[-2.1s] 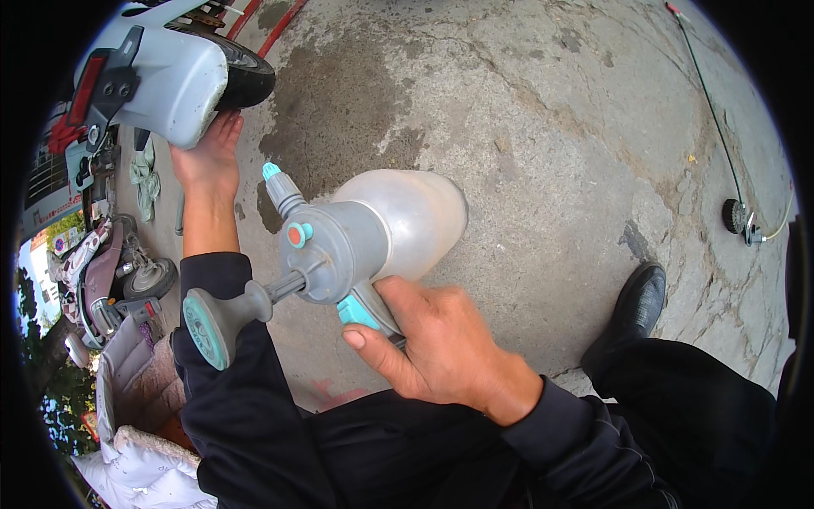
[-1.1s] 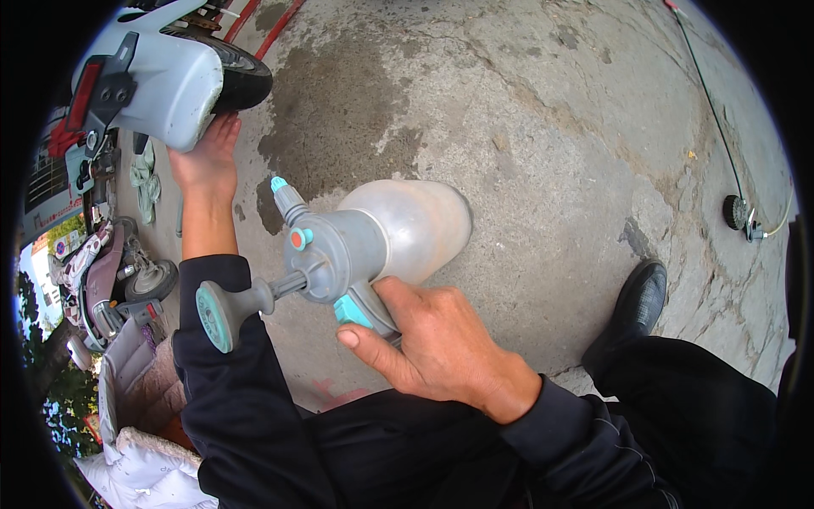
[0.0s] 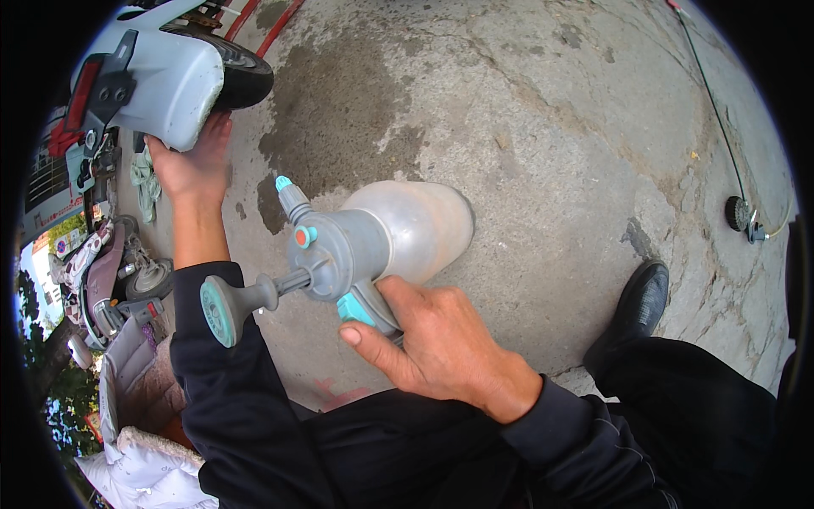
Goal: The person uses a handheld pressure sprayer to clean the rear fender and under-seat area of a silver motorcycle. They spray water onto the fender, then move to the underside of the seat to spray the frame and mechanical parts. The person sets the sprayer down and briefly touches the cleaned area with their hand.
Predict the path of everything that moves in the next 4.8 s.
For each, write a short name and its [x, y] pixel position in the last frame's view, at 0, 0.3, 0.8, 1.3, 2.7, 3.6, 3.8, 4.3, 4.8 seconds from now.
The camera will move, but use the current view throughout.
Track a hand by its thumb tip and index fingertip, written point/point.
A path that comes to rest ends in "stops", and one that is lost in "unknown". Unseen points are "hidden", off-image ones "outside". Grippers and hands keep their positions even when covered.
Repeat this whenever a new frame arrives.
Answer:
left hand: [150, 128]/[190, 101] [124, 144]/[159, 110] [167, 125]/[197, 111] [184, 121]/[215, 108] [183, 116]/[216, 107] [159, 126]/[190, 106] [184, 123]/[215, 110] stops

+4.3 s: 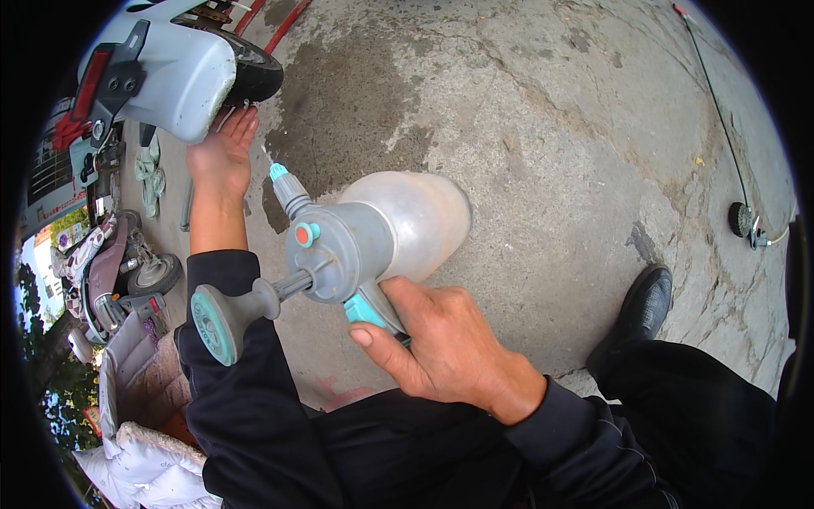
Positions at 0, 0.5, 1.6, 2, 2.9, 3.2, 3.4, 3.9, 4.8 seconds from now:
left hand: [200, 115]/[231, 104] [196, 113]/[229, 104] [195, 111]/[228, 103] [195, 111]/[228, 103] [167, 120]/[207, 99] [159, 123]/[206, 99] [157, 130]/[203, 105] [196, 111]/[232, 103] [152, 133]/[202, 103]
right hand: [355, 333]/[385, 303] [354, 335]/[386, 302] [356, 324]/[391, 299] [357, 325]/[388, 299] [353, 343]/[383, 308] [349, 340]/[390, 313] [350, 337]/[394, 314] [356, 323]/[406, 309] [350, 327]/[399, 308]

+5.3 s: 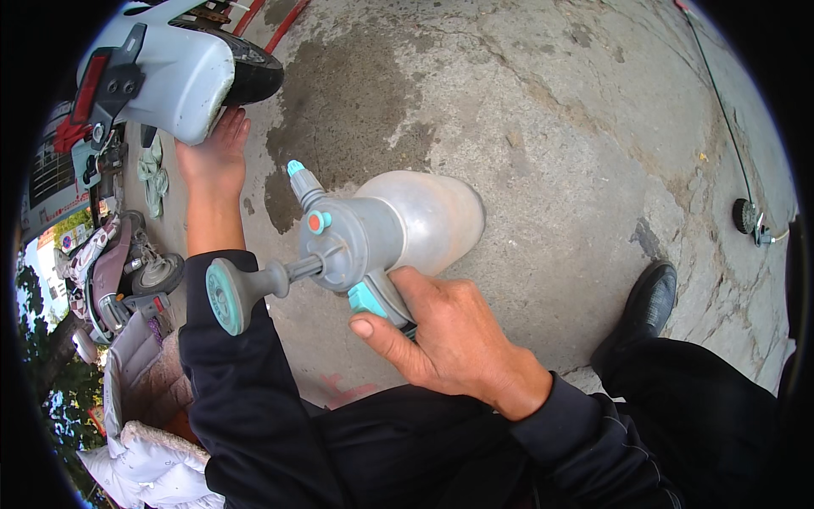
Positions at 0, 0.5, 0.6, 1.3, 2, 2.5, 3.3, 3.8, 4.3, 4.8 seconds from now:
left hand: [184, 117]/[219, 104] [192, 110]/[232, 103] [191, 110]/[232, 102] [172, 120]/[213, 96] [166, 123]/[211, 98] [176, 122]/[210, 112] [161, 124]/[205, 102] [161, 129]/[197, 105] [189, 113]/[220, 103] [179, 115]/[218, 101]

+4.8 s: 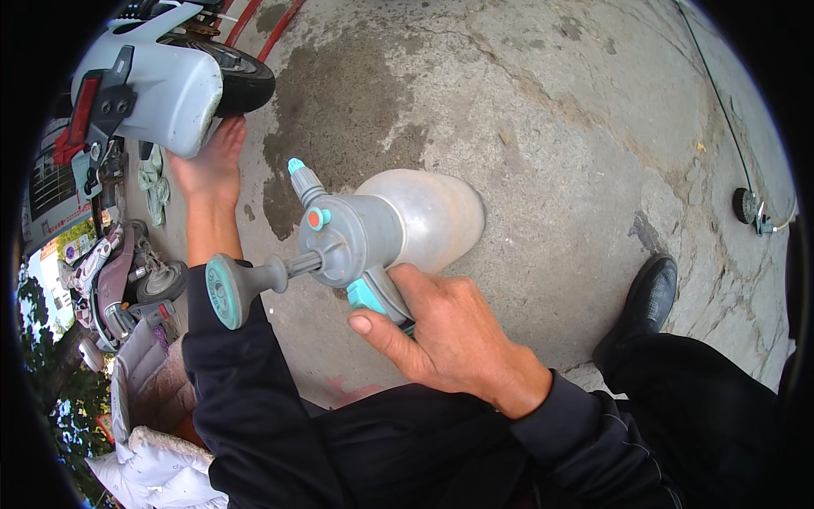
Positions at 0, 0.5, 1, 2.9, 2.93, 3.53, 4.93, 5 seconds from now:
handheld pump pressure sprayer: [374, 233] [367, 237] [360, 246] [367, 238] stops
left hand: [174, 128]/[212, 112] [154, 136]/[196, 108] [157, 134]/[198, 109] [180, 131]/[214, 120] [182, 129]/[216, 118] [184, 127]/[217, 114] [145, 143]/[184, 115] [143, 146]/[182, 118]

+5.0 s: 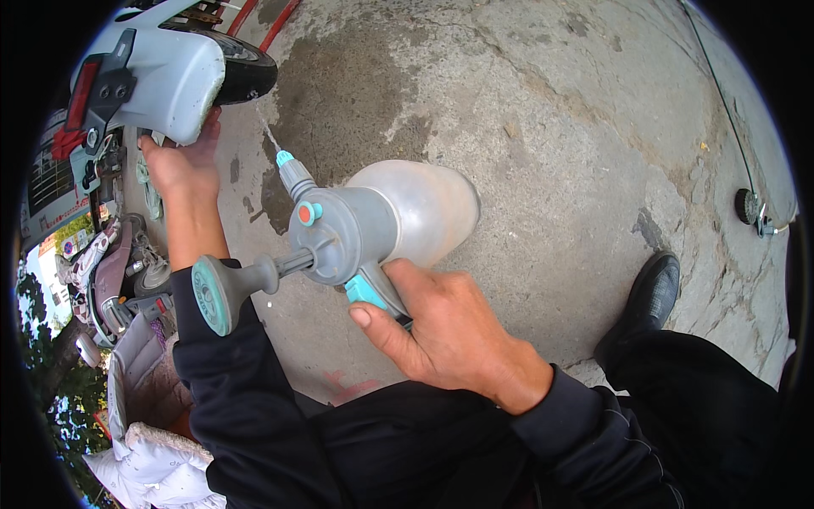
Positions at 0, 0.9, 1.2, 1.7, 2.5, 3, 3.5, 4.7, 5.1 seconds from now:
left hand: [141, 136]/[181, 107] [188, 115]/[218, 105] [179, 115]/[215, 102] [162, 125]/[191, 105] [187, 119]/[212, 112] stops

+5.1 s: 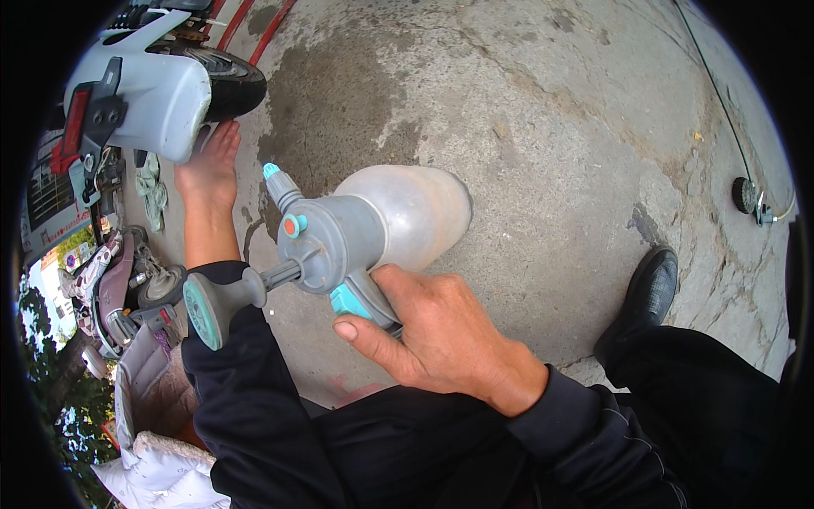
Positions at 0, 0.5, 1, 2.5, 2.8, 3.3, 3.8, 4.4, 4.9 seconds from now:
handheld pump pressure sprayer: [359, 235] [359, 236] [361, 235] [362, 232] [362, 232] [362, 234] [362, 234] [365, 228] [347, 211]
left hand: [179, 136]/[211, 124] [177, 134]/[210, 123] [164, 138]/[198, 121] [134, 162]/[168, 134] [132, 163]/[166, 134] [124, 169]/[153, 139] [122, 168]/[149, 139] [128, 170]/[156, 141] [156, 162]/[187, 132]
right hand: [341, 330]/[382, 298] [341, 329]/[383, 300] [342, 327]/[384, 301] [342, 321]/[385, 295] [344, 322]/[385, 297] [343, 323]/[384, 297] [343, 323]/[384, 297] [347, 320]/[385, 286] [351, 293]/[386, 272]

